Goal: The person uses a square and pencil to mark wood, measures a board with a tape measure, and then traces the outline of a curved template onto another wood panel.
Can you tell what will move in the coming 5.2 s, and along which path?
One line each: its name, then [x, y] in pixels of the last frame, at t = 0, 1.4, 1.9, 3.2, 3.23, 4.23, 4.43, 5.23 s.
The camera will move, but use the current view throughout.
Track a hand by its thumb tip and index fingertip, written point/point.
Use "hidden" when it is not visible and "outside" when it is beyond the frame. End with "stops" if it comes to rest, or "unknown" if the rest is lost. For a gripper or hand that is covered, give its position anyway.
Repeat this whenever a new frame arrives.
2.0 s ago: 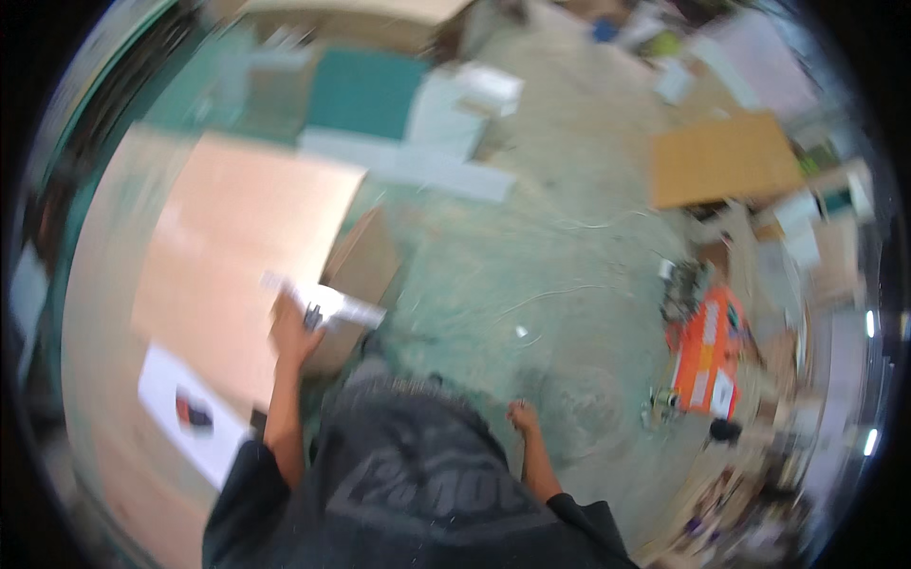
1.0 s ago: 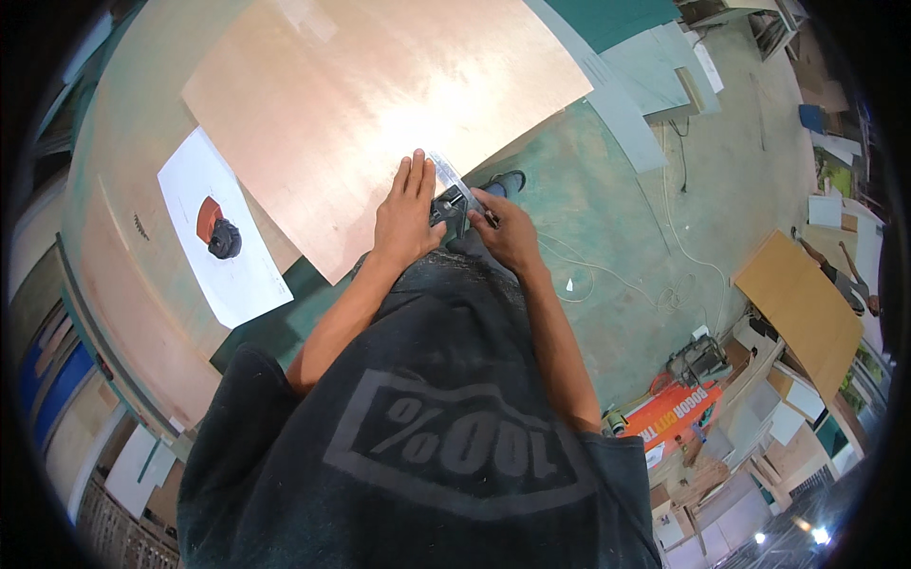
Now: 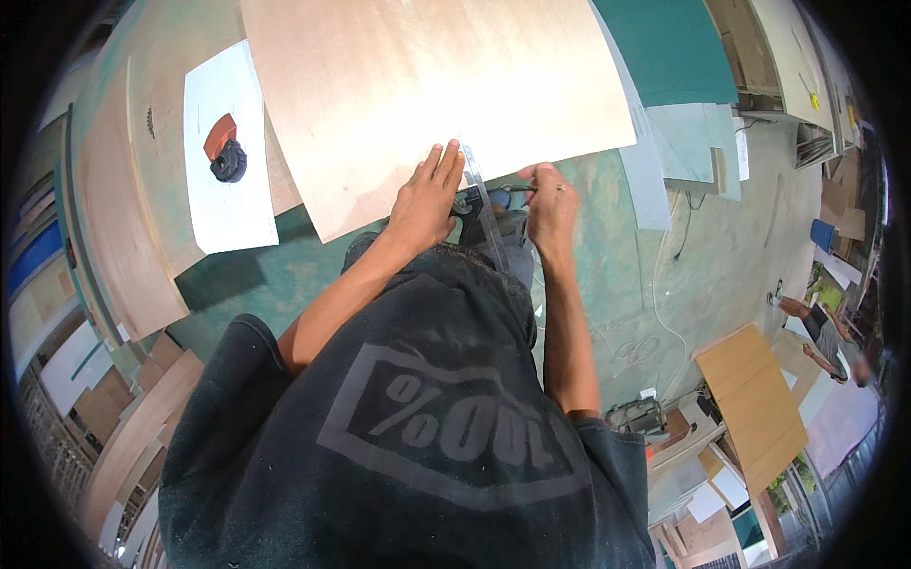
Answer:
combination square with black head and steel rule: [474, 196] [469, 197] [480, 178] [472, 191] [472, 191] [468, 186] [470, 186] [472, 194]
dark pencil: [521, 188] [501, 181] [504, 190] [497, 209] [497, 208] [500, 172] [495, 167] [501, 186]
right hand: [540, 173]/[527, 174] [487, 174]/[487, 163] [493, 180]/[494, 163] [482, 198]/[484, 187] [482, 198]/[484, 187] [483, 165]/[487, 159] [481, 160]/[485, 157] [488, 179]/[493, 179]

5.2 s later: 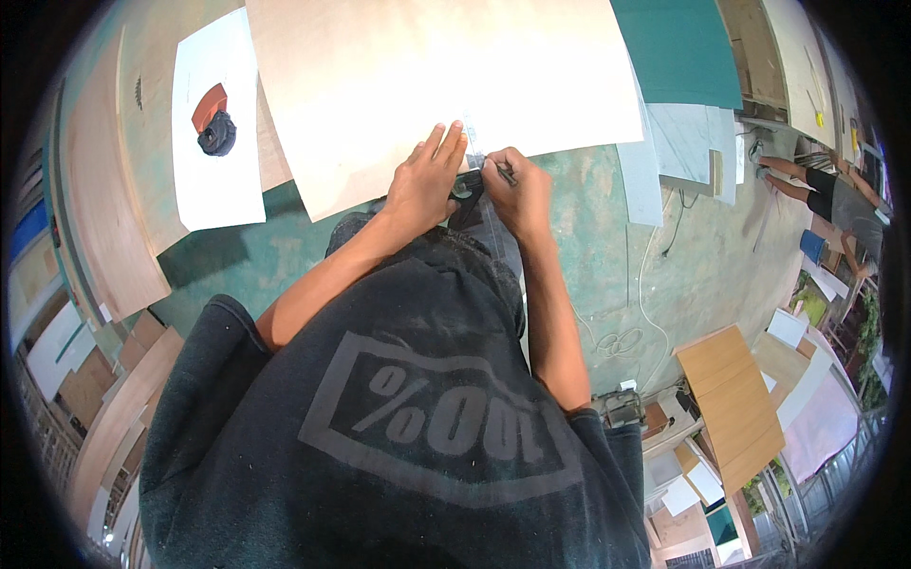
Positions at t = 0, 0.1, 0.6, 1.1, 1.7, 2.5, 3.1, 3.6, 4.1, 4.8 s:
combination square with black head and steel rule: [474, 178] [474, 177] [482, 189] [508, 148] [440, 15] stops
black tape measure: [216, 135] [216, 135] [216, 135] [216, 135] [216, 135] [220, 130] [263, 139] [440, 208] [294, 214] [295, 212]
dark pencil: [504, 172] [505, 169] [524, 212] [564, 204] [569, 222] [573, 240] [494, 224] [521, 194] [648, 137] [649, 137]
left hand: [448, 198]/[464, 135] [447, 198]/[465, 135] [443, 195]/[464, 136] [397, 197]/[383, 150] [263, 175]/[249, 164] [234, 130]/[203, 121] [269, 122]/[270, 124] [461, 213]/[436, 211] [323, 209]/[300, 217] [315, 210]/[302, 213]
right hand: [491, 163]/[495, 164] [491, 164]/[495, 164] [526, 201]/[516, 203] [548, 188]/[545, 189] [475, 49]/[493, 19] [566, 221]/[556, 218] [470, 212]/[472, 196] [500, 191]/[497, 199] [639, 131]/[639, 135] [639, 130]/[640, 137]

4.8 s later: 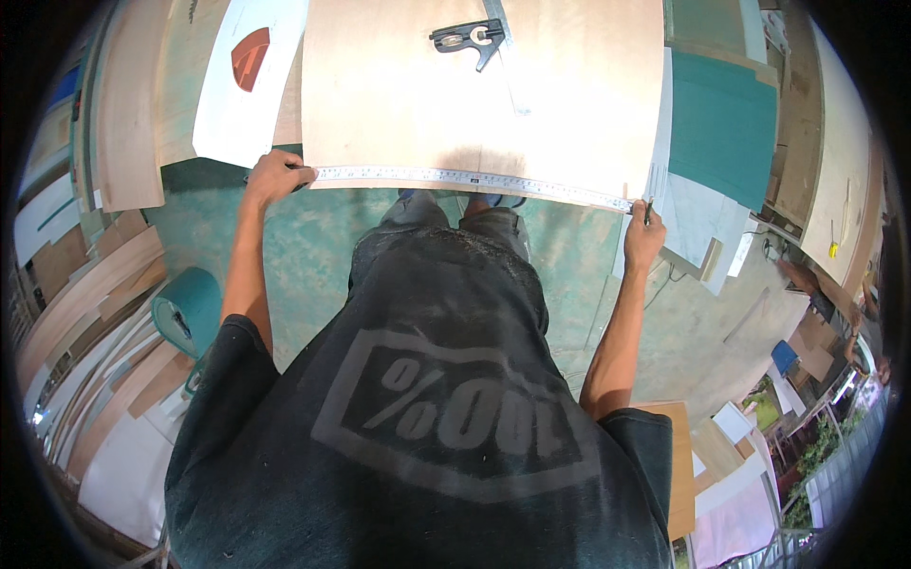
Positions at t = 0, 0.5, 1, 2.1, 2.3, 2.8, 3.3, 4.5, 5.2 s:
black tape measure: [295, 172] [295, 171] [291, 175] [441, 197] [435, 190] [515, 206] [561, 191] [563, 205] [562, 211]
dark pencil: [649, 211] [651, 209] [650, 209] [499, 208] [454, 210] [289, 174] [297, 168] [303, 177] [305, 184]
left hand: [313, 176]/[302, 174] [309, 174]/[300, 174] [307, 179]/[300, 179] [416, 208]/[409, 216] [425, 185]/[433, 192] [303, 167]/[310, 172] [308, 159]/[300, 158] [316, 168]/[311, 161] [316, 176]/[310, 169]
right hand: [641, 201]/[640, 207] [641, 201]/[641, 203] [640, 201]/[641, 202] [477, 182]/[481, 166] [421, 204]/[442, 177] [501, 223]/[500, 189] [558, 204]/[551, 173] [552, 211]/[553, 178] [552, 217]/[551, 185]

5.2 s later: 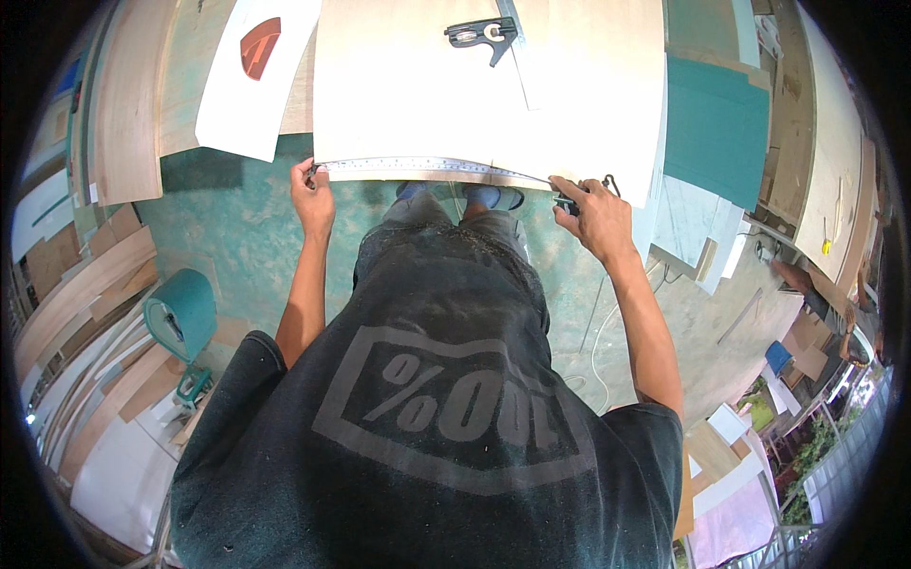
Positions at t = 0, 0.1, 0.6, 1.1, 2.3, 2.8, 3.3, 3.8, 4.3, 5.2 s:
black tape measure: [569, 205] [570, 206] [569, 205] [570, 206] [666, 206] [666, 208] [668, 204] [670, 203] [674, 202] [497, 210]
left hand: [322, 168]/[315, 162] [322, 168]/[314, 160] [323, 166]/[317, 160] [322, 167]/[317, 161] [302, 163]/[298, 159] [309, 171]/[302, 164] [310, 170]/[307, 165] [313, 170]/[310, 164] [322, 170]/[318, 160] [486, 192]/[493, 181]
right hand: [560, 211]/[559, 179] [560, 211]/[559, 179] [561, 211]/[559, 179] [561, 210]/[560, 179] [665, 219]/[656, 191] [666, 221]/[658, 193] [665, 216]/[660, 186] [666, 215]/[662, 184] [669, 216]/[664, 187] [506, 231]/[497, 223]

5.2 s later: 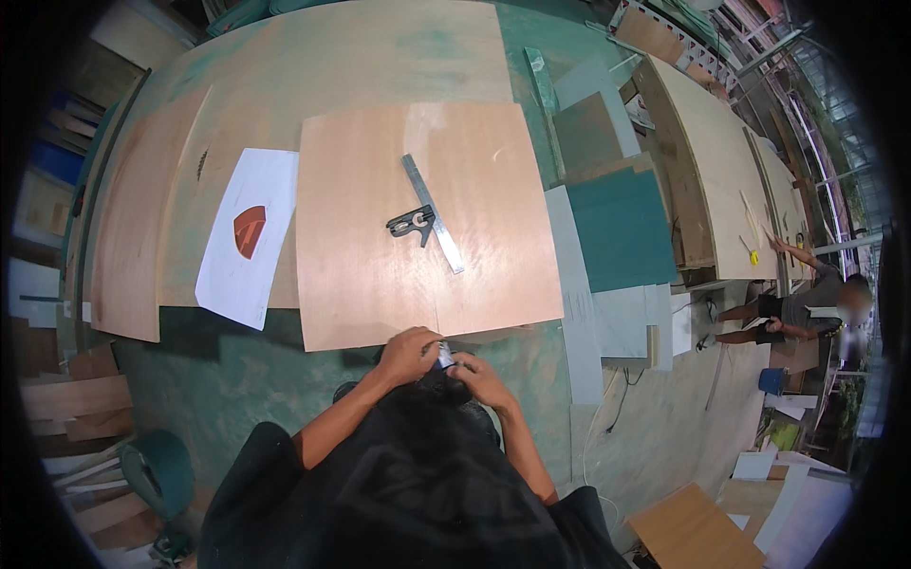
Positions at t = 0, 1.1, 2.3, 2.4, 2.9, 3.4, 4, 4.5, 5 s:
black tape measure: [443, 357] [375, 379] [347, 233] [345, 231] [358, 220] hidden hidden hidden hidden
dark pencil: hidden [437, 362] [488, 431] [486, 433] [442, 462] [372, 466] [299, 461] [331, 539] [246, 440]
left hand: [432, 345]/[436, 336] [383, 354]/[393, 376] [367, 234]/[350, 226] [358, 231]/[341, 221] [409, 218]/[410, 191] [404, 197]/[404, 179] [489, 354]/[502, 335] [453, 477]/[468, 479] [435, 493]/[436, 487]
right hand: [453, 372]/[446, 368] [422, 354]/[426, 350] [482, 435]/[467, 443] [490, 426]/[474, 432] [450, 457]/[431, 452] [383, 464]/[364, 457] [309, 465]/[297, 449] [339, 546]/[337, 529] [259, 437]/[255, 431]

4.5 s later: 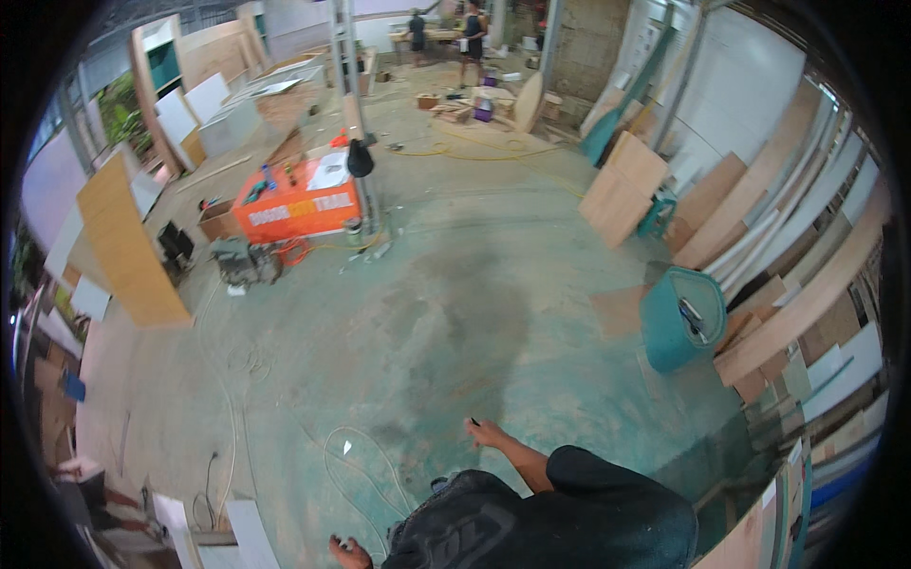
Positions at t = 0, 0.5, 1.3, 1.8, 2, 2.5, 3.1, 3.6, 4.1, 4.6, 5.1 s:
dark pencil: [474, 421] [579, 488] [528, 422] [580, 347] [597, 297] [618, 303] [679, 253] [688, 253] [697, 254] hidden hidden
left hand: [347, 538]/[332, 534] [365, 483]/[364, 487] [419, 325]/[415, 327] [482, 288]/[478, 289] [506, 261]/[501, 264] [570, 219]/[566, 222] [592, 217]/[589, 218] [643, 216]/[640, 216] [662, 212]/[660, 214] [656, 208]/[652, 211] [669, 215]/[666, 217]
right hand: [463, 420]/[468, 434] [563, 501]/[569, 500] [525, 416]/[512, 425] [575, 343]/[574, 355] [595, 289]/[588, 303] [615, 296]/[609, 305] [680, 248]/[671, 253] [675, 266]/[672, 271] [693, 247]/[691, 253] [721, 237]/[719, 243] [706, 266]/[706, 271]

